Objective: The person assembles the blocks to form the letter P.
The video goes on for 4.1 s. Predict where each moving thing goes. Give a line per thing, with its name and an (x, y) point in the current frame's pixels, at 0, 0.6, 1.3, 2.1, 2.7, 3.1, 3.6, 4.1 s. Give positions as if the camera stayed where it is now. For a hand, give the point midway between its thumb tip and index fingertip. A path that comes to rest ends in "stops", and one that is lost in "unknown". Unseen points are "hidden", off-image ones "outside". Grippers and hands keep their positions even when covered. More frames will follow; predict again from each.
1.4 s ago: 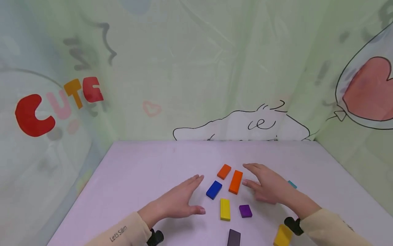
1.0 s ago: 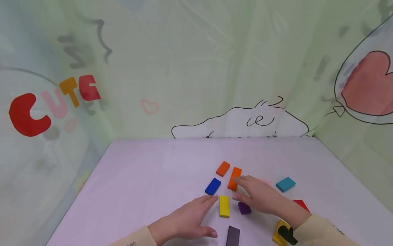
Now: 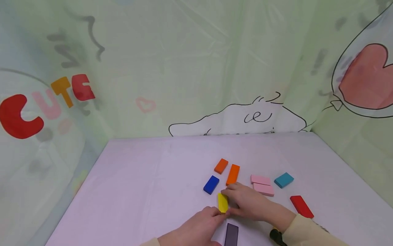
bright yellow rectangular block: (222, 203) (230, 207) (232, 211) (233, 214) (233, 213) (233, 213) (231, 213) (219, 210)
dark gray-brown rectangular block: (232, 236) (231, 236) (231, 237) (232, 236) (232, 236) (231, 236) (231, 237) (218, 235)
left hand: (236, 231) (237, 235) (236, 236) (236, 235) (237, 237) (237, 237) (236, 237) (225, 236)
right hand: (233, 205) (240, 210) (242, 211) (241, 213) (245, 213) (245, 215) (242, 215) (230, 213)

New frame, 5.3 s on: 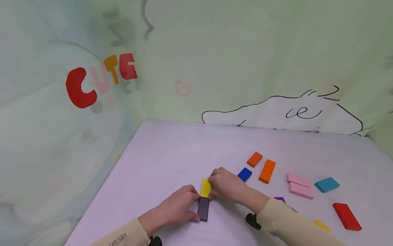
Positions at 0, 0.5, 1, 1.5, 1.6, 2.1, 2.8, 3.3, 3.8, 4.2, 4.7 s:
bright yellow rectangular block: (206, 188) (187, 184) (182, 190) stops
dark gray-brown rectangular block: (203, 209) (184, 205) (179, 211) stops
left hand: (209, 210) (190, 205) (185, 210) (185, 212) (185, 212) (184, 212) (187, 200) (190, 200) (190, 202) unknown
right hand: (218, 190) (199, 185) (195, 191) (194, 191) (195, 191) (195, 191) (215, 189) (251, 178) (280, 170) (280, 173) (280, 173)

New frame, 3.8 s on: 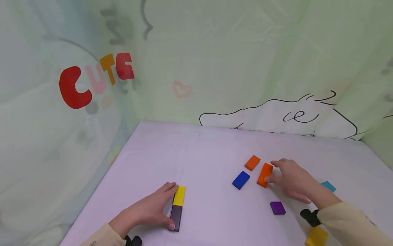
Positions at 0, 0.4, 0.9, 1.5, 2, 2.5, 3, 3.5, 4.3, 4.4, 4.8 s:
long orange block: (265, 175) (264, 175) (264, 175) (260, 183) (253, 196) (246, 206) (232, 206) (215, 198) (204, 185) (204, 185) (201, 183)
right hand: (278, 173) (278, 176) (277, 177) (271, 186) (263, 199) (255, 209) (242, 209) (227, 201) (217, 188) (217, 187) (214, 184)

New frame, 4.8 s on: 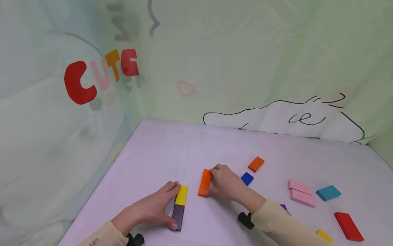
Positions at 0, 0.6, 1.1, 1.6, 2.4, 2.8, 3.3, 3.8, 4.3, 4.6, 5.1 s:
long orange block: (205, 183) (195, 174) (190, 173) (186, 173) stops
right hand: (217, 184) (207, 175) (201, 172) (197, 173) (197, 174) stops

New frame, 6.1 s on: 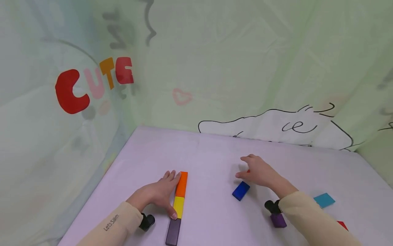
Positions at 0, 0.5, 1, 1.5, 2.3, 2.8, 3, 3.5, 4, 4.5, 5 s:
short orange block: (252, 172) (252, 172) (251, 173) (238, 169) (205, 167) (194, 165) (194, 165) (189, 164) (185, 164) stops
right hand: (247, 169) (264, 175) (264, 176) (249, 172) (217, 169) (206, 167) (205, 165) (200, 163) (196, 164) stops

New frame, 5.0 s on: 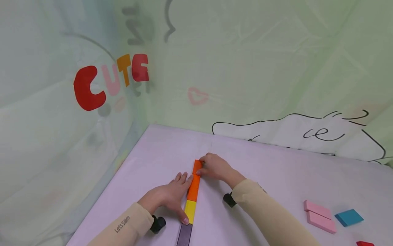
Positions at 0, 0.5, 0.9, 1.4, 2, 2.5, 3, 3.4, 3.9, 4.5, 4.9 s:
dark blue block: (256, 199) (256, 199) (256, 199) (256, 199) (256, 199) (256, 199) (257, 200) (257, 197) (245, 186) (229, 176) (228, 175)
left hand: (201, 197) (202, 193) (203, 182) stops
right hand: (208, 168) (208, 169) (208, 170) (208, 170) (218, 168) (263, 181) (271, 205) (270, 203) (258, 189) (242, 178) (239, 175)

